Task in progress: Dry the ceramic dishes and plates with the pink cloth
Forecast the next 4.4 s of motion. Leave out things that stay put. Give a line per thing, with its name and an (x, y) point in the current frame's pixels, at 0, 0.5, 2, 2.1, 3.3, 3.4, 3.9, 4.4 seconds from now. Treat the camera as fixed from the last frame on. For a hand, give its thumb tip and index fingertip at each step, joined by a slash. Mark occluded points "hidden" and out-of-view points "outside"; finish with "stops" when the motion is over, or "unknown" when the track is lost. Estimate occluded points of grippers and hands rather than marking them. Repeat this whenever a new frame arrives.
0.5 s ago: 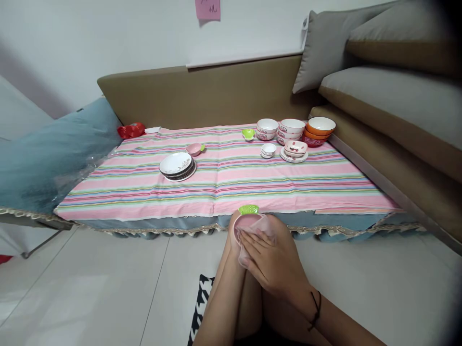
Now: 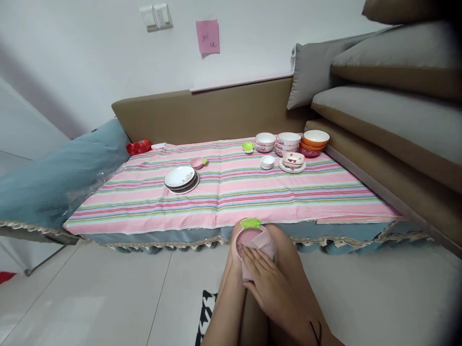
pink cloth: (260, 252) (264, 245) (251, 183) (252, 183) (255, 186) (255, 186) (273, 213) (261, 212)
pink strawberry-shaped dish with green leaf handle: (251, 241) hidden (247, 160) stops
small pink bowl with green leaf handle: (198, 162) (198, 162) (198, 162) (198, 162) (197, 160) (199, 160) (245, 192) (278, 233)
right hand: (251, 274)/(240, 249) (264, 238)/(251, 237) (253, 167)/(246, 168) (258, 166)/(251, 165) (264, 171)/(260, 170) (267, 173)/(261, 168) (296, 201)/(284, 190) (294, 224)/(275, 226)

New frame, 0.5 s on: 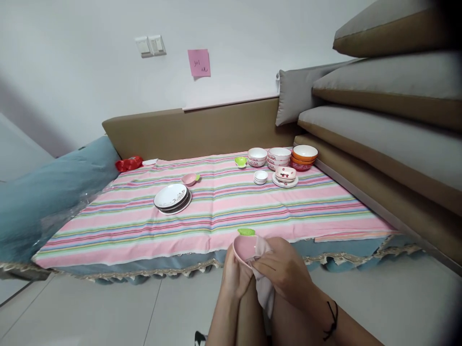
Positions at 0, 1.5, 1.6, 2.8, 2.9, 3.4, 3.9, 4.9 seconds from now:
pink cloth: (264, 277) (247, 201) (248, 201) (251, 205) (251, 205) (271, 237) (259, 237) (264, 267)
small pink bowl with green leaf handle: (190, 179) (190, 179) (190, 179) (191, 178) (193, 178) (240, 218) (279, 263) (257, 269)
right hand: (263, 268)/(249, 267) (248, 184)/(242, 185) (253, 183)/(246, 182) (260, 189)/(255, 187) (263, 190)/(256, 186) (294, 223)/(281, 210) (295, 250)/(275, 253) (272, 269)/(260, 257)

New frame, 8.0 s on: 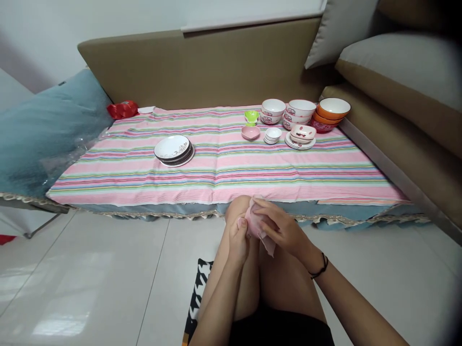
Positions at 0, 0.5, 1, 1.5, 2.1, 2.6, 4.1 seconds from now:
pink cloth: (263, 229) (270, 223) (275, 224) (269, 217) (277, 229) hidden (280, 247)
small pink bowl with green leaf handle: (255, 223) (259, 221) (260, 222) (261, 222) (262, 228) (265, 233) (262, 238)
left hand: (244, 217)/(255, 212) (253, 219)/(259, 217) (249, 219)/(257, 216) (253, 218)/(259, 214) (257, 221)/(263, 218) (258, 222)/(267, 223) (252, 220)/(259, 226)
right hand: (261, 223)/(251, 211) (273, 214)/(267, 212) (272, 213)/(266, 209) (270, 215)/(263, 215) (271, 224)/(263, 216) unknown

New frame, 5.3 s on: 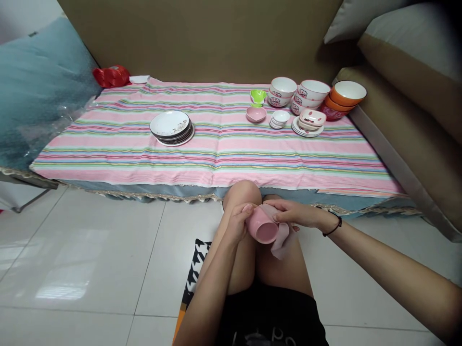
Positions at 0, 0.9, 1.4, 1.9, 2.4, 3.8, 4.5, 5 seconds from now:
pink cloth: (281, 235) (278, 225) (276, 226) (280, 229) (276, 223) (276, 219) (270, 204) (271, 206)
small pink bowl with green leaf handle: (263, 225) (264, 223) (263, 223) (265, 223) (262, 222) (259, 217) (257, 206) (258, 205)
left hand: (254, 205)/(259, 213) (257, 208)/(262, 212) (257, 208)/(262, 214) (256, 208)/(260, 214) (256, 207)/(261, 212) (249, 203)/(259, 206) (245, 198)/(249, 204) (249, 199)/(254, 196)
right hand: (268, 222)/(268, 219) (272, 223)/(269, 217) (272, 224)/(269, 218) (281, 227)/(269, 216) (268, 220)/(264, 214) (272, 211)/(265, 197) (278, 208)/(271, 203) (277, 201)/(270, 199)

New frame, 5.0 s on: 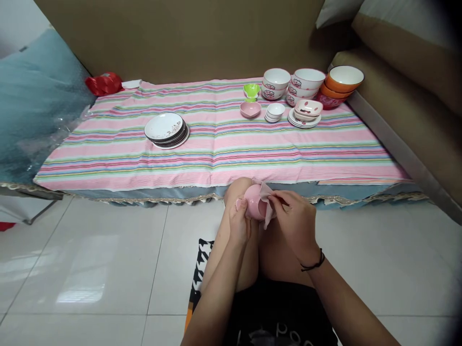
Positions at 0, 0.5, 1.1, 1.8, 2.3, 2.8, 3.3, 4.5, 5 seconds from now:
pink cloth: (268, 203) (269, 212) (268, 197) (328, 283) (291, 248) (279, 211) (281, 214) (271, 213) hidden
small pink bowl with green leaf handle: (256, 202) (254, 198) (260, 210) (297, 269) (283, 254) (272, 213) (272, 210) (265, 221) (275, 223)
left hand: (246, 197)/(252, 194) (237, 195)/(239, 196) (258, 205)/(261, 204) (282, 261)/(292, 251) (284, 244)/(291, 245) (273, 222)/(278, 216) (274, 215)/(279, 209) (269, 217)/(279, 208) (255, 220)/(268, 219)
right hand: (274, 197)/(267, 196) (279, 203)/(277, 202) (271, 202)/(262, 188) (318, 202)/(318, 230) (313, 247)/(280, 235) (287, 219)/(284, 192) (295, 213)/(289, 195) (272, 225)/(265, 203) unknown

